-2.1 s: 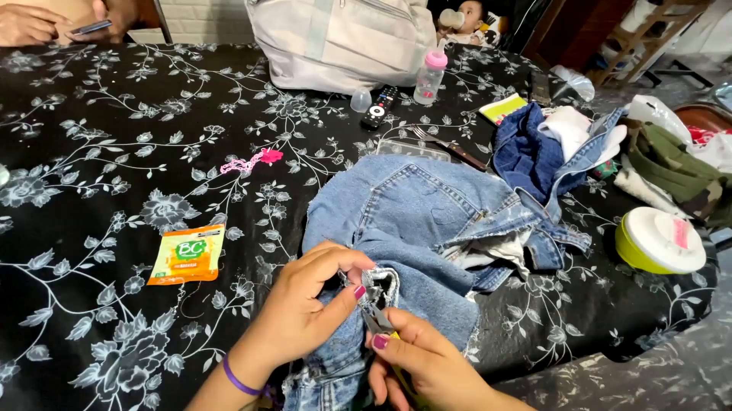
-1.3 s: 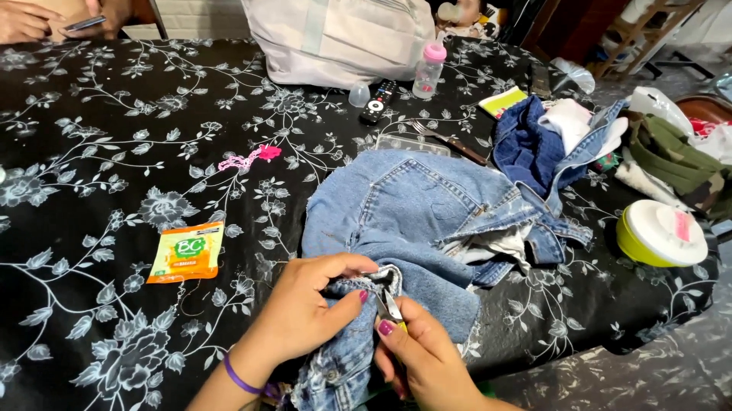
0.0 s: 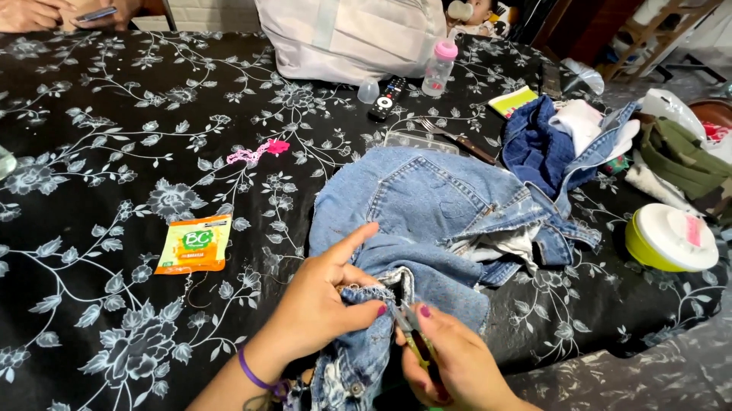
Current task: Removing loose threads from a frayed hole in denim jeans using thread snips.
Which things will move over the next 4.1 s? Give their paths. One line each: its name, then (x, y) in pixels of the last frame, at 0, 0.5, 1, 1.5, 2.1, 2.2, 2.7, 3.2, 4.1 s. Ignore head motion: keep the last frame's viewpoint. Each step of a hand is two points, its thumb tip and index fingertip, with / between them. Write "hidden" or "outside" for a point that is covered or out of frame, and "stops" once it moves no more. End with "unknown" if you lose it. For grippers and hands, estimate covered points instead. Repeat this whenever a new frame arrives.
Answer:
yellow-handled thread snips: (413, 336) (408, 334) (415, 338) (409, 335) (409, 328) (431, 316) (423, 337) (415, 338) (419, 342)
left hand: (380, 305)/(377, 224) (381, 307)/(378, 228) (383, 311)/(382, 232) (382, 311)/(384, 232) (380, 309)/(382, 234) (385, 327)/(393, 244) (380, 307)/(375, 223) (383, 310)/(379, 226) (382, 311)/(383, 228)
right hand: (421, 307)/(397, 337) (414, 304)/(392, 337) (422, 306)/(399, 338) (416, 305)/(396, 340) (420, 298)/(394, 326) (435, 281)/(411, 310) (426, 304)/(405, 343) (421, 304)/(399, 342) (422, 309)/(401, 350)

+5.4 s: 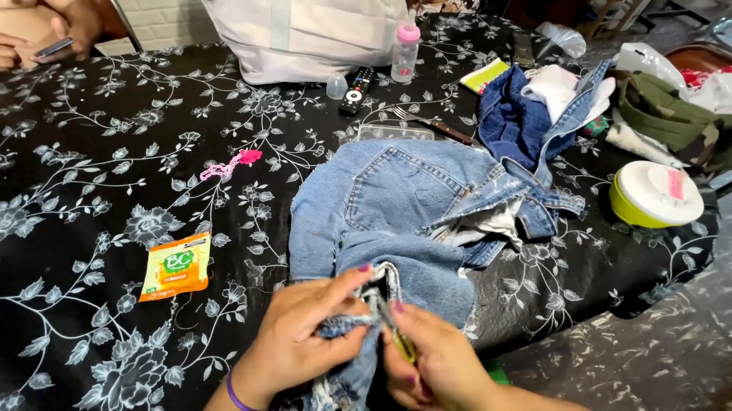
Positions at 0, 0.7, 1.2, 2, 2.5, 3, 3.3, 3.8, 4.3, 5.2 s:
yellow-handled thread snips: (397, 336) (402, 343) (400, 339) (408, 339) (400, 341) (415, 316) (410, 336) (399, 338) stops
left hand: (368, 322)/(370, 271) (357, 308)/(345, 237) (355, 307)/(347, 240) (347, 305)/(344, 232) (349, 303)/(345, 233) (360, 317)/(365, 250) (347, 300)/(344, 235) (349, 300)/(346, 240) (348, 300)/(345, 238) (349, 302)/(350, 243)
right hand: (391, 303)/(386, 347) (401, 313)/(386, 353) (403, 308)/(381, 348) (406, 306)/(385, 350) (400, 312)/(382, 350) (415, 280)/(392, 313) (410, 304)/(390, 346) (398, 311)/(385, 350) (398, 310)/(382, 348) (398, 308)/(381, 345)

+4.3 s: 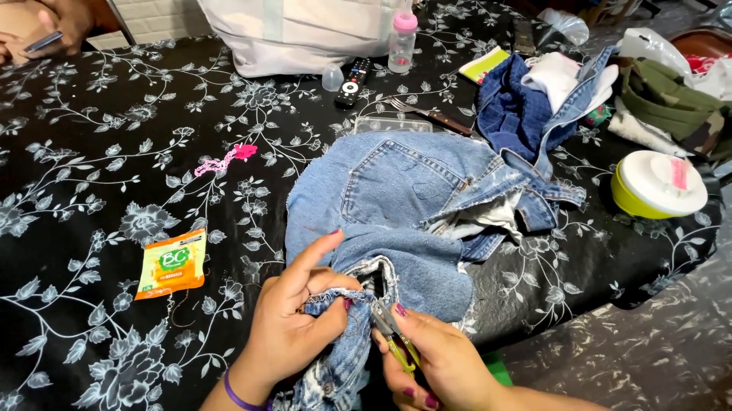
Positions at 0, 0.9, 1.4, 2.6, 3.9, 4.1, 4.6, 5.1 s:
yellow-handled thread snips: (396, 337) (395, 338) (387, 332) (385, 339) (406, 303) (431, 264) (409, 265) (368, 299)
light blue frayed denim jeans: (388, 229) (389, 230) (389, 231) (381, 234) (375, 235) (372, 237) (366, 237) (363, 237)
left hand: (343, 300)/(339, 236) (343, 301)/(344, 242) (341, 300)/(352, 251) (352, 305)/(347, 247) (336, 271)/(352, 254) (348, 284)/(360, 272) (337, 284)/(348, 285) (328, 282)/(338, 283)
right hand: (395, 308)/(379, 347) (395, 306)/(378, 343) (392, 301)/(371, 335) (371, 325)/(368, 305) (391, 305)/(373, 307) (404, 271)/(393, 273) (407, 269)/(397, 256) (356, 313)/(380, 297)

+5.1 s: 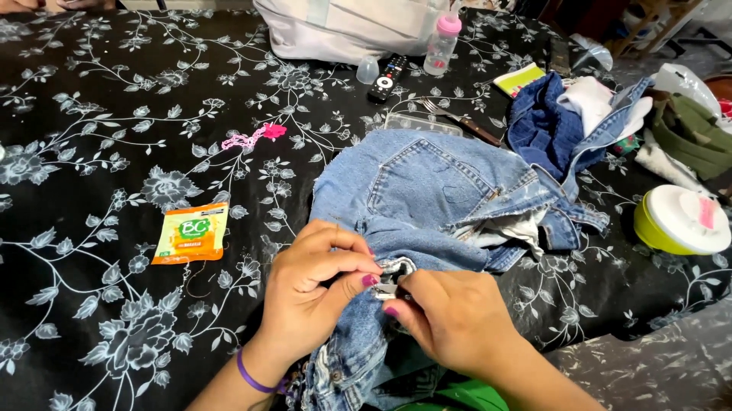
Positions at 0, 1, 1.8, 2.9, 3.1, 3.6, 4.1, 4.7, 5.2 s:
yellow-handled thread snips: (400, 293) (393, 295) (423, 296) (410, 292) (411, 294) (403, 284) (391, 286) stops
left hand: (374, 270)/(381, 273) (369, 277)/(375, 285) (372, 294)/(381, 286) (373, 286)/(377, 278) (371, 278)/(369, 288) (372, 271)/(364, 270) (368, 274)/(363, 282) stops
right hand: (388, 306)/(411, 294) (376, 306)/(410, 301) (414, 310)/(429, 292) (398, 305)/(422, 294) (398, 310)/(420, 295) (390, 299)/(413, 286) (374, 296)/(398, 288) (378, 297)/(402, 290) (369, 299)/(393, 284)

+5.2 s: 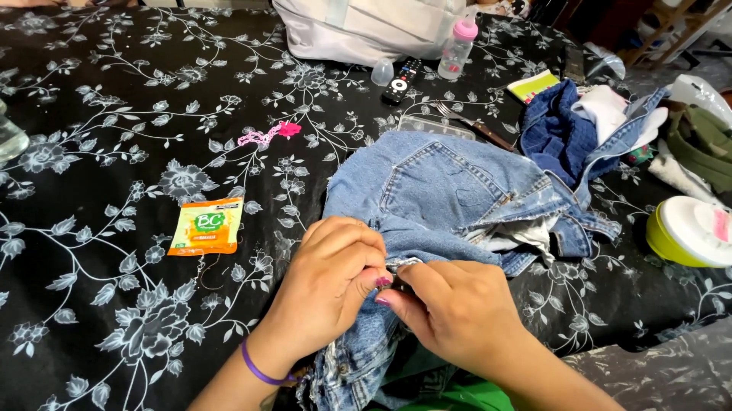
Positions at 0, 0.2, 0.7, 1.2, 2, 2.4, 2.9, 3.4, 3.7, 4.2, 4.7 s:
yellow-handled thread snips: (404, 285) (403, 286) (404, 285) (440, 279) (414, 284) (423, 284) (439, 293) (422, 310) (424, 308) stops
light blue frayed denim jeans: (424, 234) (423, 234) (423, 235) (424, 235) (424, 236) (424, 236) (422, 238) (413, 234) (407, 233) stops
left hand: (383, 269)/(379, 276) (381, 272)/(379, 278) (381, 271)/(379, 276) (386, 293)/(381, 262) (386, 274)/(384, 275) (375, 265)/(378, 269) (360, 264)/(354, 237) (380, 297)/(391, 247) (381, 297)/(393, 244) stops
right hand: (384, 296)/(407, 283) (383, 294)/(407, 284) (387, 297)/(412, 288) (416, 283)/(440, 274) (399, 299)/(420, 289) (406, 302)/(424, 284) (433, 301)/(417, 296) (430, 301)/(419, 328) (434, 304)/(420, 323) (434, 303)/(421, 320) (430, 296)/(420, 318)

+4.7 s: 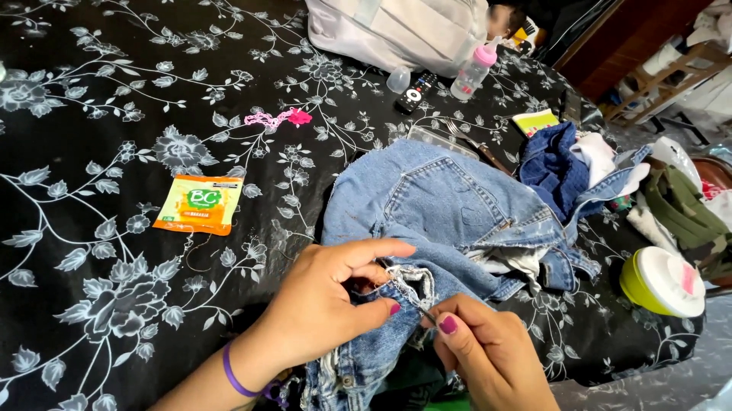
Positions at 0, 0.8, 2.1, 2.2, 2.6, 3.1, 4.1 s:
yellow-handled thread snips: (431, 319) (434, 313) (432, 327) (461, 318) (429, 332) (497, 301) (474, 307)
left hand: (394, 302)/(413, 252) (396, 317)/(424, 240) (405, 317)/(418, 238) (405, 313)/(416, 237) (404, 312)/(418, 237) (407, 313)/(421, 243) (407, 309)/(421, 245)
right hand: (443, 311)/(425, 333) (441, 298)/(434, 329) (421, 304)/(426, 298) (456, 302)/(452, 291) (417, 322)/(424, 295) (500, 278)/(487, 273) (457, 311)/(467, 279)

